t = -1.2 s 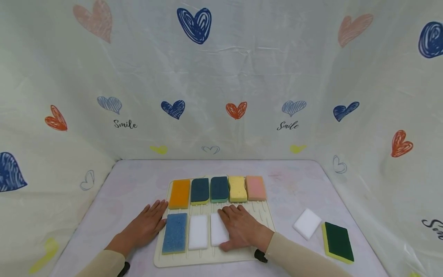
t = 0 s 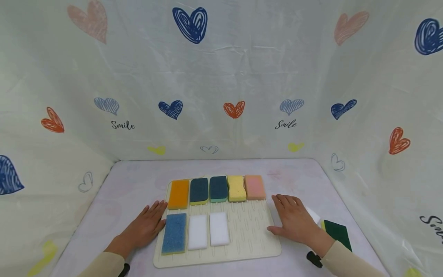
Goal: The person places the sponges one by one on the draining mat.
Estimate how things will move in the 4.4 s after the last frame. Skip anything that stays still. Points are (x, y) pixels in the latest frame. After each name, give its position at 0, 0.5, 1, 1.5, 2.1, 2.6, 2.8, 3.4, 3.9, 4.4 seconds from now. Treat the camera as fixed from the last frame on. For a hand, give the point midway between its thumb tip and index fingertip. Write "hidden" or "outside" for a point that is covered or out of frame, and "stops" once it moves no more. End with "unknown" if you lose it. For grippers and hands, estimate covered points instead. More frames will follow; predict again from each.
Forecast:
white sponge: (310, 218) (310, 218) (306, 221) (296, 211) (277, 206) (265, 208) (261, 210) (248, 219) (242, 223) (240, 226)
right hand: (270, 215) (302, 222) (308, 225) (300, 214) (278, 208) (265, 210) (261, 212) (247, 222) (241, 225) (239, 228)

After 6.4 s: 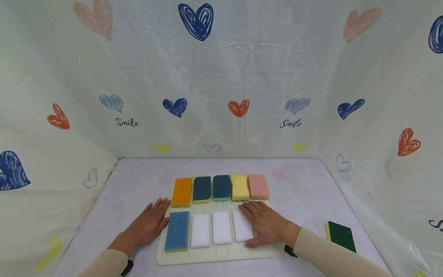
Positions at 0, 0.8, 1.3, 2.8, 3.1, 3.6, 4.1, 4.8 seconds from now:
green and yellow sponge: (341, 240) (341, 240) (341, 240) (337, 231) (323, 216) (298, 203) (285, 203) (276, 211)
right hand: (239, 227) (268, 220) (307, 223) (338, 236) (326, 220) (301, 205) (288, 204) (277, 212)

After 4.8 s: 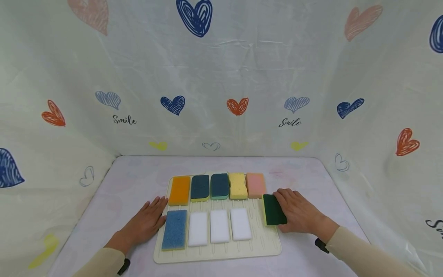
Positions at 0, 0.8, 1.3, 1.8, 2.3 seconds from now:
green and yellow sponge: (274, 210) (265, 220) stops
right hand: (275, 211) (266, 222) stops

